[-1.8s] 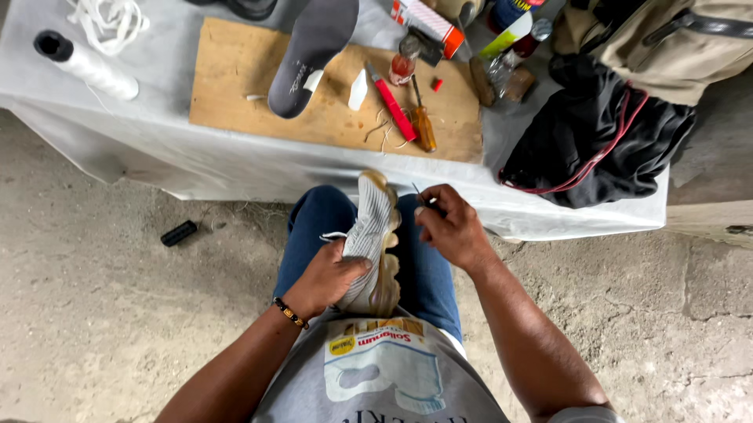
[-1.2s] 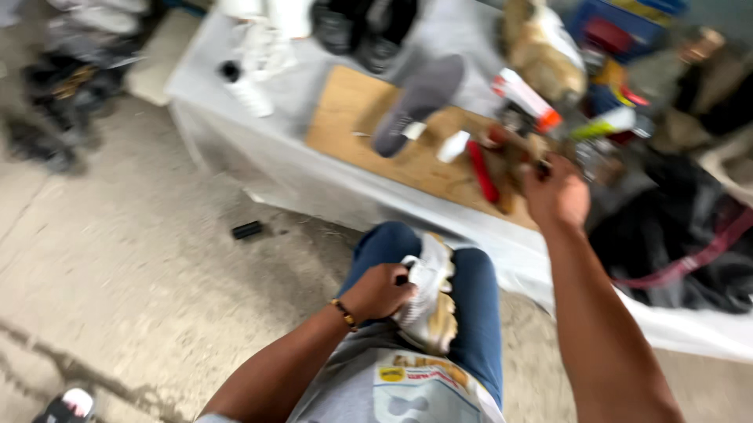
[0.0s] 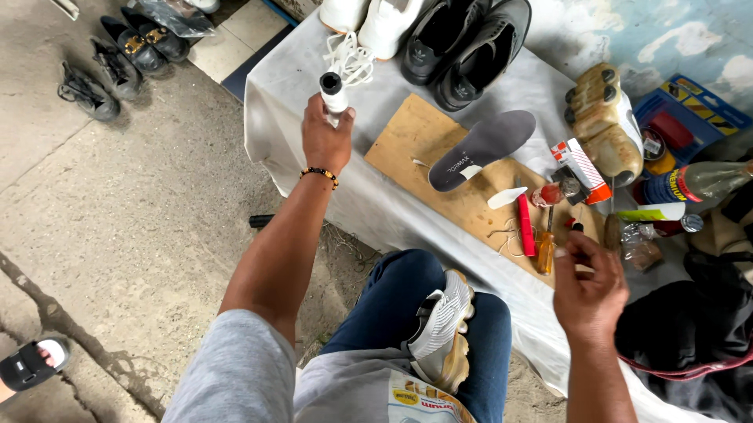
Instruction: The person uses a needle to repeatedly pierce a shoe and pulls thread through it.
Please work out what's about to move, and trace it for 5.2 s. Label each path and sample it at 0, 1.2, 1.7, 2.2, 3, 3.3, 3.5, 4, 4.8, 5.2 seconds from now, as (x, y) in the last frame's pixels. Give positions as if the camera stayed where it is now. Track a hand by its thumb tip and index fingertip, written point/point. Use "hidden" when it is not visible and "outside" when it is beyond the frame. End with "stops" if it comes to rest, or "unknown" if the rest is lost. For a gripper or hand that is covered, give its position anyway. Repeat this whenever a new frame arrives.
spool of white thread: (334, 99) (361, 106) stops
left hand: (350, 110)/(334, 101) (371, 120)/(358, 100) (365, 133)/(344, 102) (374, 162)/(374, 133) (441, 233)/(461, 215) (378, 186)/(382, 175) (430, 221)/(446, 199) (371, 190)/(380, 179) (423, 218)/(440, 188) (365, 170)/(377, 154)
right hand: (565, 253)/(573, 235) (435, 264)/(422, 266) (436, 248)/(425, 246) (460, 237)/(450, 243) (450, 238)/(443, 243) (476, 242)/(465, 246) (460, 242)/(454, 248) (513, 249)/(506, 257) (483, 254)/(482, 260) (501, 261)/(496, 265)

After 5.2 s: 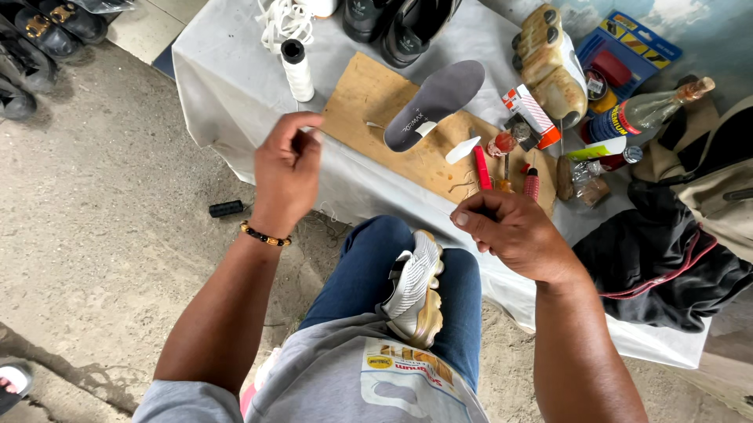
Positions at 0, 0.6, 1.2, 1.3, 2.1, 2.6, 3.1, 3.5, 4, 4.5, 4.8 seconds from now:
white knit sneaker with tan sole: (414, 289) (414, 289) (414, 289) (414, 289) (431, 290) (428, 290) (423, 292) (426, 292) (427, 291) (432, 288) (433, 287)
left hand: (311, 138)/(321, 120) (392, 181)/(406, 152) (375, 209)/(365, 209) (392, 250)/(383, 258) (416, 311)/(417, 294) (415, 320)/(416, 310) (414, 318)/(413, 309) (413, 316)/(408, 312) (410, 315)/(412, 310) (412, 310)/(420, 308) (410, 312)/(424, 307)
right hand: (460, 215)/(456, 219) (442, 211)/(439, 216) (479, 226)/(471, 230) (475, 242)/(465, 245) (434, 310)/(439, 292) (429, 323)/(438, 300) (425, 321)/(432, 302) (495, 232)/(498, 224) (517, 181)/(525, 171) (534, 179)/(536, 168) (521, 189)/(531, 177)

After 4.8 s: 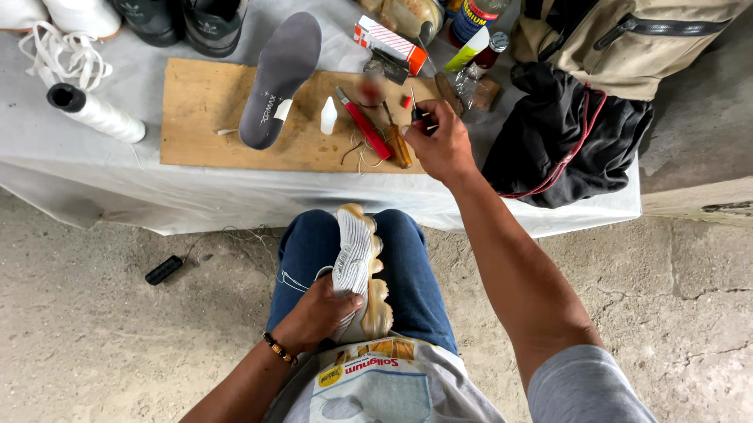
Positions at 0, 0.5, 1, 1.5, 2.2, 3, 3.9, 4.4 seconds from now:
stitching awl with red and black handle: (421, 119) (408, 263) (404, 295) (401, 294) stops
left hand: (358, 299)/(372, 287) (364, 301)/(362, 296) (362, 308)/(363, 303) (364, 309)/(365, 303) (363, 306)/(361, 303) (361, 312)/(362, 313) stops
right hand: (408, 129)/(417, 110) (399, 271)/(390, 250) (393, 298)/(382, 281) (393, 295)/(379, 282) (396, 294)/(375, 284) (390, 295)/(386, 296) (392, 292)/(381, 287) (386, 294)/(382, 294)

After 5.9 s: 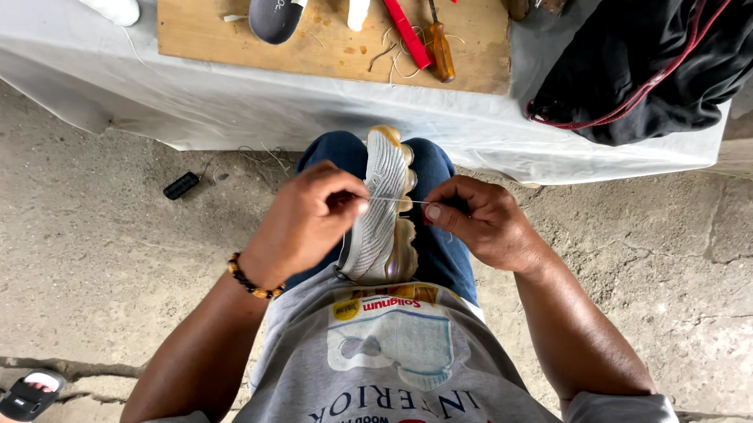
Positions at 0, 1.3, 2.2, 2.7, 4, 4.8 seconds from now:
white knit sneaker with tan sole: (382, 209) (377, 206) (357, 217) (346, 218) stops
stitching awl with red and black handle: (453, 209) (414, 215) (402, 216) (395, 211) (465, 141) (453, 127)
left hand: (360, 202)/(368, 193) (363, 229)/(381, 221) (351, 246)/(374, 236) (350, 238)/(362, 234) (320, 243)/(339, 240) (339, 244)/(349, 236)
right hand: (429, 211)/(426, 207) (400, 215)/(406, 218) (375, 220)/(406, 224) (364, 219)/(405, 216) (436, 140)/(448, 139) (443, 135)/(450, 125)

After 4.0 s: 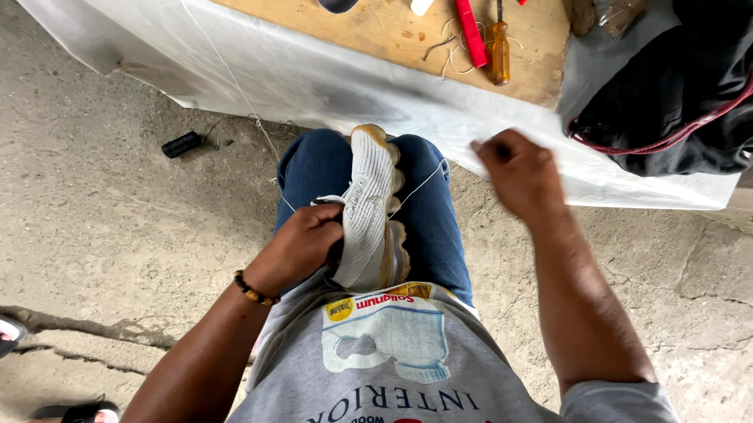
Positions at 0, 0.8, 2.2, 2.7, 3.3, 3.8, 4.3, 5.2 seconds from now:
white knit sneaker with tan sole: (369, 209) (370, 207) (354, 204) (366, 216) (323, 119) (346, 131) (323, 137) (324, 191)
stitching awl with red and black handle: (501, 152) (493, 136) (458, 155) (454, 75) (413, 197) (456, 171) (453, 165) (492, 145)
left hand: (340, 230)/(359, 230) (362, 235)/(372, 228) (333, 234)/(345, 224) (347, 255)/(362, 247) (339, 155)/(338, 151) (340, 176)/(340, 164) (299, 191)/(315, 171) (300, 222)/(316, 213)
right hand: (473, 146)/(483, 146) (480, 142)/(490, 133) (436, 160)/(435, 161) (413, 81)/(420, 77) (392, 194)/(383, 187) (430, 147)/(417, 151) (440, 166)/(449, 167) (471, 118)/(464, 126)

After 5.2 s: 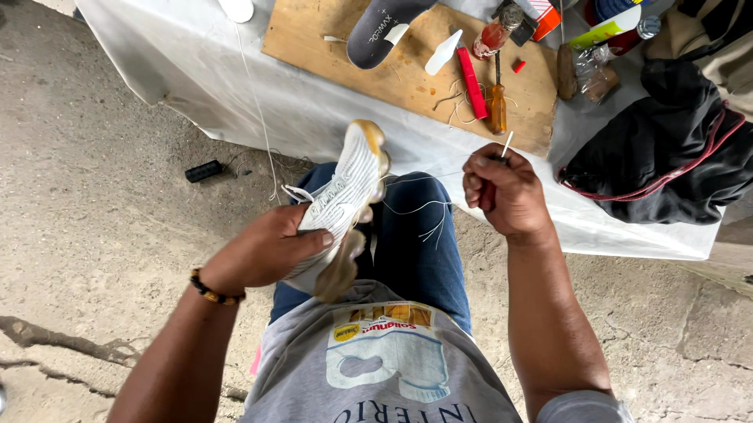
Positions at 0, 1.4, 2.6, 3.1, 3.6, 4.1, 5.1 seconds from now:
white knit sneaker with tan sole: (341, 211) (383, 228) (375, 235) stops
stitching awl with red and black handle: (492, 182) (421, 231) (425, 220) (413, 177) (338, 89) (341, 79) (335, 85)
spool of white thread: (237, 9) hidden outside (235, 9) (266, 83) (249, 82) (246, 101)
left hand: (317, 238)/(332, 232) (375, 247)/(377, 239) (268, 19)/outside (275, 30)/(238, 4) (319, 104)/(288, 72) (281, 118)/(296, 121) (283, 128)/(299, 145)
right hand: (474, 158)/(468, 164) (406, 240)/(400, 220) (409, 228)/(411, 223) (394, 177)/(399, 175) (300, 88)/(306, 47) (303, 73)/(311, 65) (294, 73)/(299, 71)

